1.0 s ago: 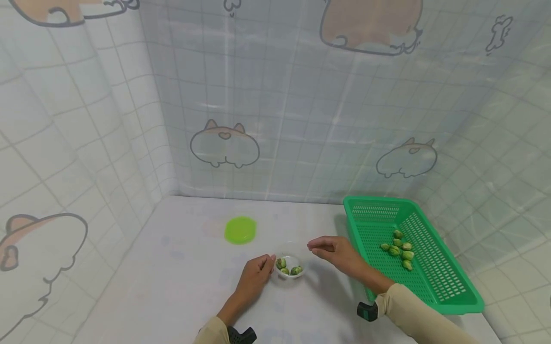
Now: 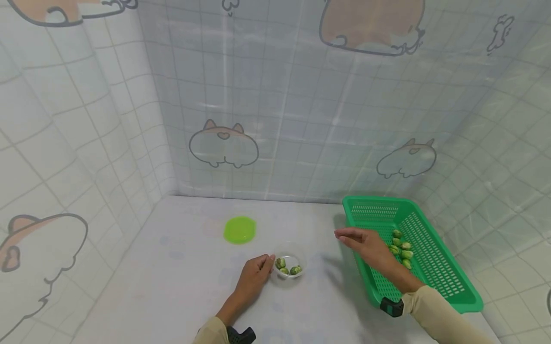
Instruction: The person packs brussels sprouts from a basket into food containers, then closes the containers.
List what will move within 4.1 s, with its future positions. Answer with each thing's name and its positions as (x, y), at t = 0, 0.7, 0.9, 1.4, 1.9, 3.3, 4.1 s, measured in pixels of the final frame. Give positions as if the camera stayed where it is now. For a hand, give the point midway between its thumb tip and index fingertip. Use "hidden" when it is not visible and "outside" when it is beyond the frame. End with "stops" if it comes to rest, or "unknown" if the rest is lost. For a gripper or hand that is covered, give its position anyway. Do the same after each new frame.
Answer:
right hand: (332, 238) (356, 234) (363, 234) (378, 237) (379, 241) (377, 248) (378, 244)

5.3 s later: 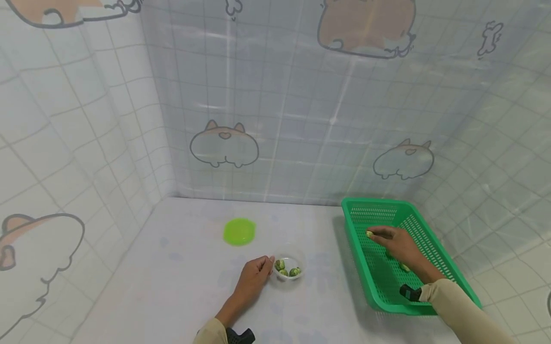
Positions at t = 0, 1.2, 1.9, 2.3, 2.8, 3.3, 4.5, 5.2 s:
small brussels sprout: (369, 234) (338, 236) (312, 248) (297, 255) (289, 264) hidden (289, 273) (289, 273)
right hand: (364, 236) (331, 238) (305, 251) (290, 257) (281, 268) (279, 276) (287, 261) (311, 248)

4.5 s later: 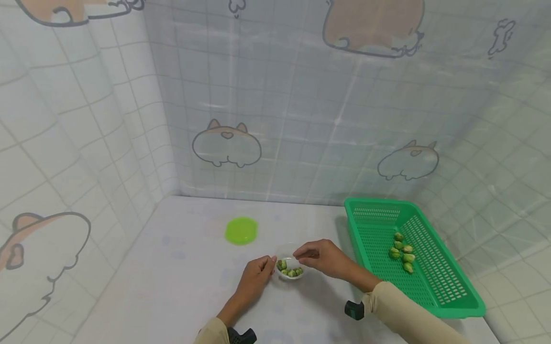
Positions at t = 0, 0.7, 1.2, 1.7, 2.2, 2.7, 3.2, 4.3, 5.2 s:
right hand: (289, 262) (313, 249) (324, 245) (332, 242) (341, 241) (352, 240) (368, 243) (392, 251) (384, 252)

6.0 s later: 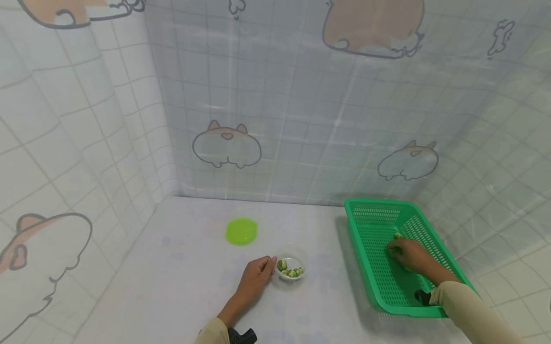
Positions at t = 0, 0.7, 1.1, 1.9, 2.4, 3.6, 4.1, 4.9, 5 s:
green brussels sprout: (393, 250) (389, 246) (388, 243) (380, 235) (373, 235) (323, 239) (307, 245) (290, 254) (290, 255)
right hand: (384, 253) (383, 247) (381, 244) (374, 237) (368, 237) (316, 240) (299, 246) (281, 257) (280, 258)

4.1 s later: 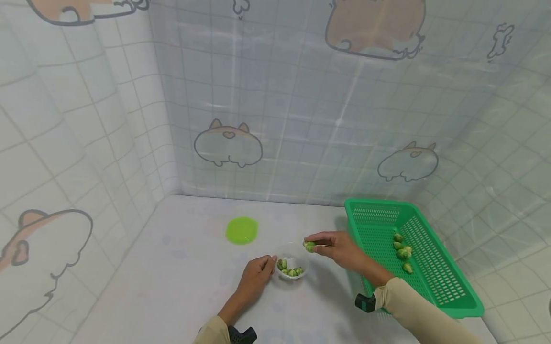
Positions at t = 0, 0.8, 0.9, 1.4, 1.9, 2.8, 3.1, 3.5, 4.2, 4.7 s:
green brussels sprout: (309, 247) (292, 256) (291, 257) (290, 259) (289, 261) (297, 262) stops
right hand: (301, 248) (283, 259) (282, 259) (281, 261) (280, 263) (287, 259) (293, 257) (304, 253) (330, 247) (352, 242)

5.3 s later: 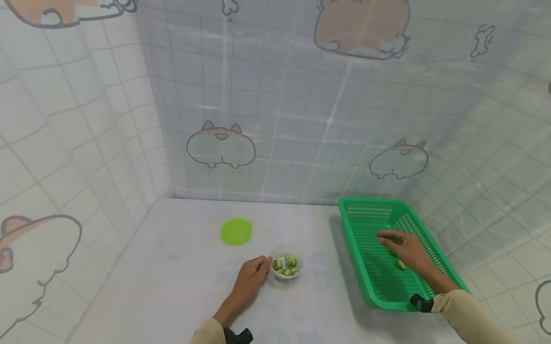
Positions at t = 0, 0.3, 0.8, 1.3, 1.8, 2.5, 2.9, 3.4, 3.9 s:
round green brussels sprout: (395, 250) (395, 250) (395, 250) (395, 250) (395, 250) (394, 250) (394, 249) (390, 247) (384, 245)
right hand: (373, 240) (383, 240) (390, 245) (392, 250) (392, 250) (389, 250) (388, 251) (386, 249) (378, 248)

